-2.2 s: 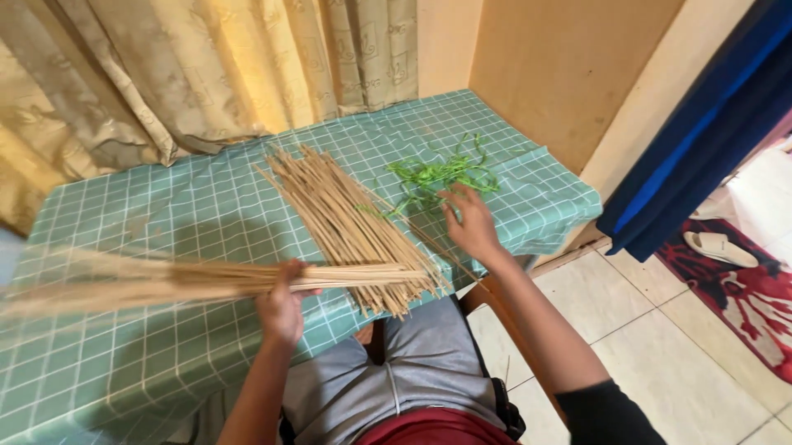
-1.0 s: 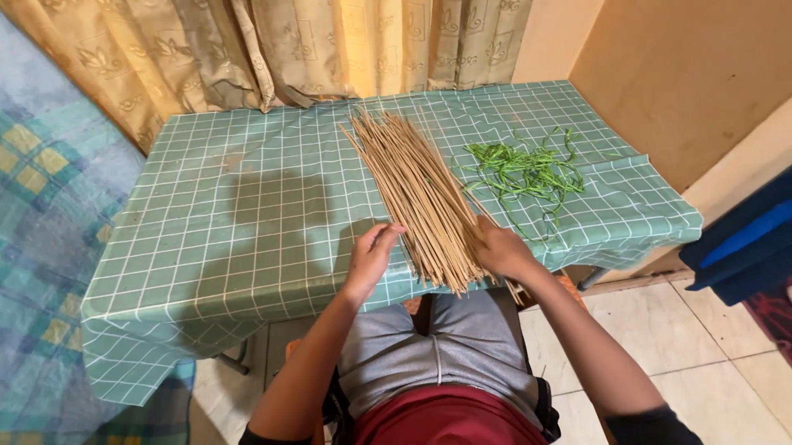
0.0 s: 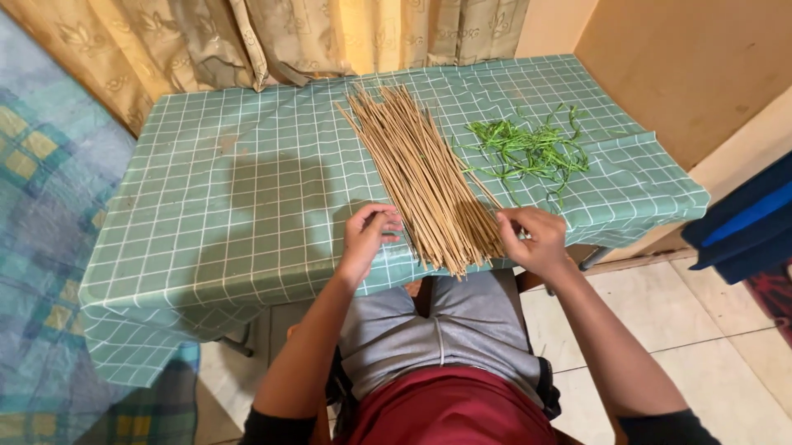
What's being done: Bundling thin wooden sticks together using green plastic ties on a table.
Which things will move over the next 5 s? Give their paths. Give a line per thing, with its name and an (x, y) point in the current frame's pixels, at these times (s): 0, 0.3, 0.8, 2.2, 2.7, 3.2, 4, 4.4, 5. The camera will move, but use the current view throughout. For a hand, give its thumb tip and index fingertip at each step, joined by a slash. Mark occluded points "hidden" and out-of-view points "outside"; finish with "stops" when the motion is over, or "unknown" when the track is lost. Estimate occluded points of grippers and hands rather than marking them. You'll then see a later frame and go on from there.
slim bunch of wooden sticks: hidden hidden hidden hidden (383, 185) (386, 187) (408, 182) (406, 181) (393, 168)
left hand: (385, 215)/(390, 209) (380, 215)/(386, 210) (405, 246)/(417, 258) (413, 220)/(423, 226) (401, 214)/(416, 214) (408, 218)/(407, 213) (420, 231)/(418, 227) (420, 229)/(422, 228) (412, 223)/(419, 221)
right hand: (496, 218)/(496, 224) (480, 311)/(483, 314) (453, 298)/(446, 295) (452, 269)/(448, 264) (459, 255)/(460, 240) (481, 236)/(481, 229) (439, 297)/(439, 293) (433, 299)/(431, 296) (433, 296)/(422, 286)

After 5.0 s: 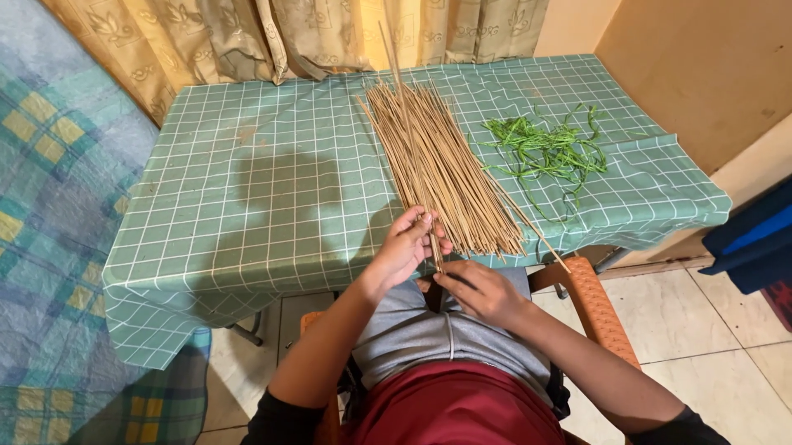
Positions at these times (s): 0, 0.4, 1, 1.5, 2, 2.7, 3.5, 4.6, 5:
slim bunch of wooden sticks: (412, 161) (399, 157) (406, 164) (416, 184) (409, 167) (412, 169) (385, 146) (397, 165) (393, 162)
left hand: (429, 216)/(436, 214) (406, 202)/(421, 201) (414, 205)/(424, 209) (426, 217)/(432, 223) (426, 210)/(428, 215) (409, 203)/(431, 219) (394, 198)/(408, 217) (427, 204)/(420, 204) (414, 200)/(422, 225)
right hand: (449, 289)/(439, 279) (469, 246)/(476, 231) (491, 232)/(489, 232) (459, 269)/(454, 267) (450, 292)/(440, 285) (432, 303)/(427, 286) (456, 268)/(456, 244) (446, 297)/(452, 304) (437, 300)/(433, 296)

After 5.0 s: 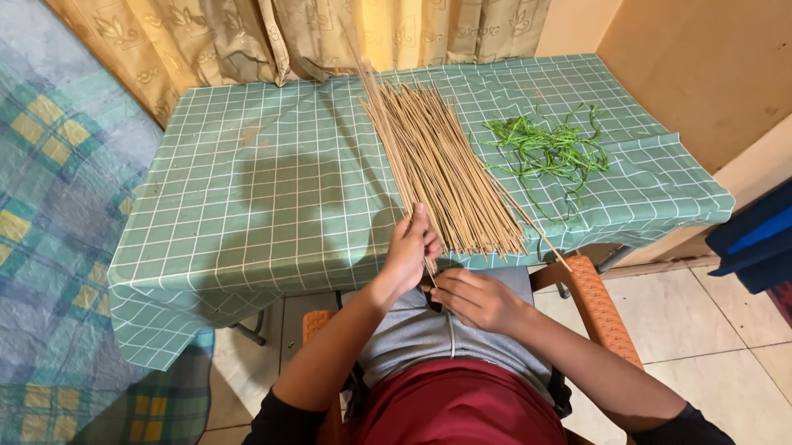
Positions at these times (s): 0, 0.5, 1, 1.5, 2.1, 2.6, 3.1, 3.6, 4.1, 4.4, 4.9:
slim bunch of wooden sticks: (395, 161) (392, 145) (402, 154) (394, 170) (389, 142) (378, 146) (380, 146) (398, 166) (393, 171) (396, 161) (377, 153)
left hand: (416, 199)/(424, 223) (395, 201)/(423, 214) (412, 204)/(425, 216) (410, 206)/(425, 211) (399, 200)/(414, 222) (390, 198)/(406, 219) (393, 201)/(409, 221) (412, 208)/(432, 220) (405, 206)/(402, 202) (407, 202)/(425, 222) (392, 195)/(408, 218)
right hand: (439, 298)/(435, 294) (458, 262)/(447, 240) (473, 261)/(464, 255) (434, 300)/(429, 285) (471, 258)/(459, 238) (468, 256)/(471, 251) (485, 246)/(485, 249) (456, 287)/(455, 283) (441, 310)/(435, 302) (443, 281)/(447, 267) (472, 246)/(474, 246)

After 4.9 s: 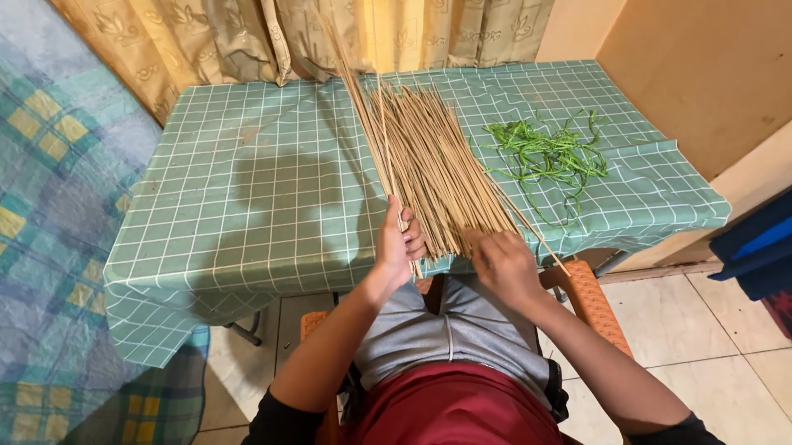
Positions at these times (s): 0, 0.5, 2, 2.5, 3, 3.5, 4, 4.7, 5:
slim bunch of wooden sticks: (377, 155) (374, 159) (394, 147) (387, 163) (387, 160) (391, 155) (378, 142) (397, 164) (417, 147)
left hand: (392, 197)/(408, 220) (414, 201)/(415, 220) (397, 203)/(417, 231) (404, 202)/(424, 223) (404, 207)/(426, 226) (395, 205)/(421, 228) (388, 203)/(413, 224) (417, 208)/(429, 228) (415, 208)/(435, 239)
right hand: (471, 248)/(473, 249) (486, 252)/(482, 253) (481, 244)/(481, 239) (483, 260)/(484, 262) (433, 301)/(429, 297) (460, 269)/(463, 265) (499, 238)/(495, 239) (439, 297)/(449, 301) (436, 297)/(464, 286)

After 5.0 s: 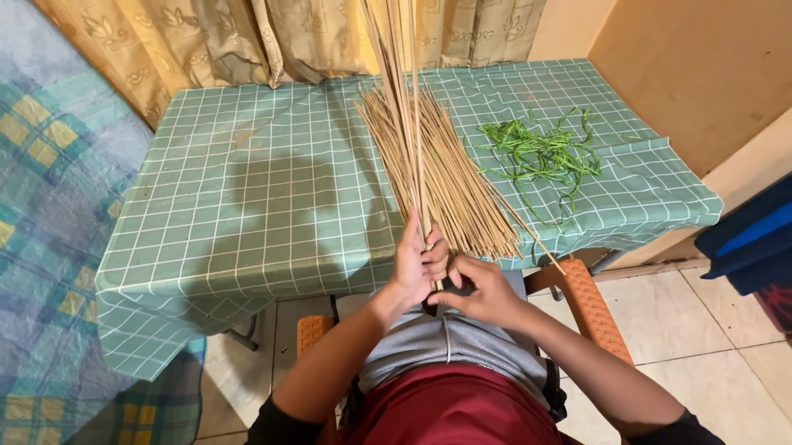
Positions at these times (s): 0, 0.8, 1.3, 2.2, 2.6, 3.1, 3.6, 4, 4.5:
slim bunch of wooden sticks: (411, 148) (389, 147) (397, 159) (401, 161) (386, 155) (383, 151) (396, 159) (396, 157) (393, 164)
left hand: (410, 209)/(431, 240) (390, 204)/(411, 230) (432, 211)/(431, 226) (421, 211)/(433, 234) (387, 204)/(411, 232) (388, 205)/(411, 231) (420, 209)/(424, 229) (418, 209)/(422, 228) (397, 212)/(421, 239)
right hand: (433, 298)/(461, 286) (477, 248)/(481, 252) (460, 310)/(469, 305) (442, 281)/(461, 289) (463, 279)/(448, 248) (472, 261)/(472, 249) (441, 294)/(441, 296) (432, 303)/(433, 295) (429, 310)/(442, 292)

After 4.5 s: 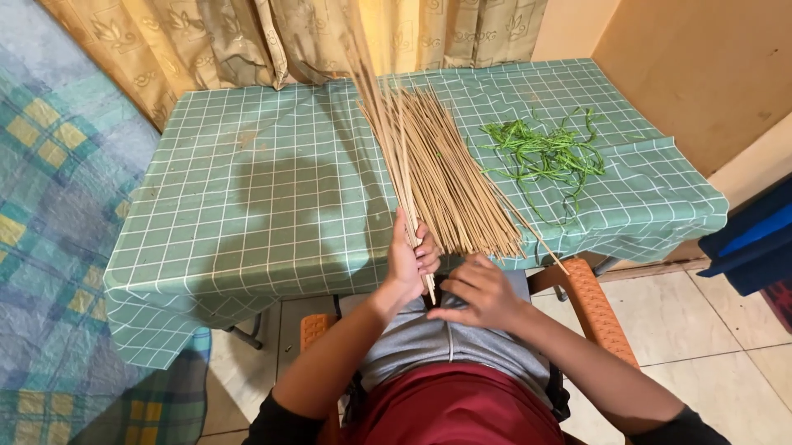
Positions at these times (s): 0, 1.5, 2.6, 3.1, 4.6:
slim bunch of wooden sticks: (395, 161) (400, 158) (395, 155) (371, 147) (392, 166)
left hand: (399, 209)/(423, 236) (427, 207)/(434, 225) (396, 209)/(423, 246) (376, 201)/(405, 234) (416, 207)/(431, 244)
right hand: (430, 307)/(443, 289) (451, 286)/(453, 291) (429, 296)/(436, 285) (473, 250)/(484, 234) (436, 287)/(441, 283)

